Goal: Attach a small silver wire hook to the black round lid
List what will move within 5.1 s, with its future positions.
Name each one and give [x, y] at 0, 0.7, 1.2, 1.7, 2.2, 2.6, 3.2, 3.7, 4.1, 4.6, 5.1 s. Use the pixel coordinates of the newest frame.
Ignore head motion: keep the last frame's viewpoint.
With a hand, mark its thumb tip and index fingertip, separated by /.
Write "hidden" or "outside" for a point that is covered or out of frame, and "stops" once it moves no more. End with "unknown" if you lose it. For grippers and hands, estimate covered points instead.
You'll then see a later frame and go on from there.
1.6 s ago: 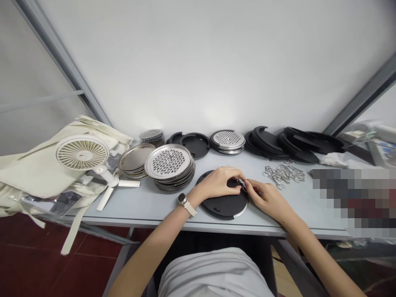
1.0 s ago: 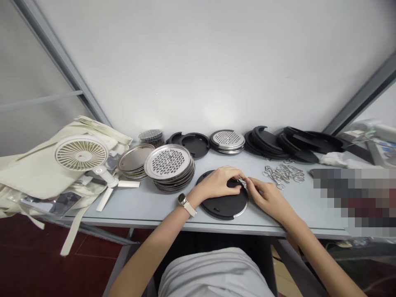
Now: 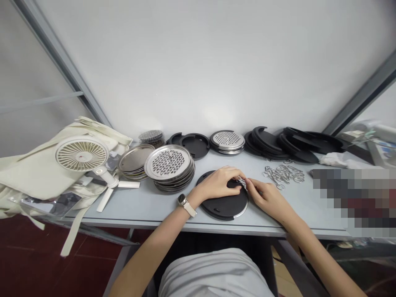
left hand: [240, 187]/[246, 183] [239, 187]/[246, 182] [240, 188]/[247, 182] [240, 187]/[249, 180] [240, 187]/[250, 181] [240, 187]/[246, 180] [239, 187]/[248, 180] [240, 188]/[248, 180] [240, 188]/[248, 180] [240, 188]/[249, 175] [240, 188]/[248, 182]

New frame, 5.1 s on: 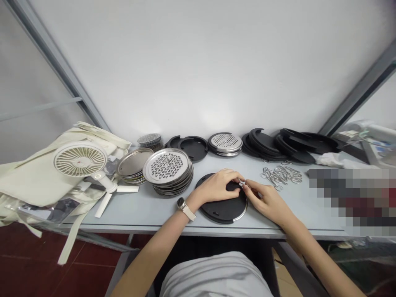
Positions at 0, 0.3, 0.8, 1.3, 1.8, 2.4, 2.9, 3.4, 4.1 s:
small silver wire hook: [241, 183] [239, 182] [240, 183] [239, 184] [238, 184] [238, 183] [238, 184] [241, 183] [248, 178]
right hand: [244, 188]/[245, 197] [242, 189]/[245, 199] [241, 188]/[241, 196] [241, 188]/[244, 199] [241, 189]/[243, 198] [242, 187]/[246, 197] [240, 189]/[244, 200] [242, 188]/[247, 199] [253, 180]/[256, 191]

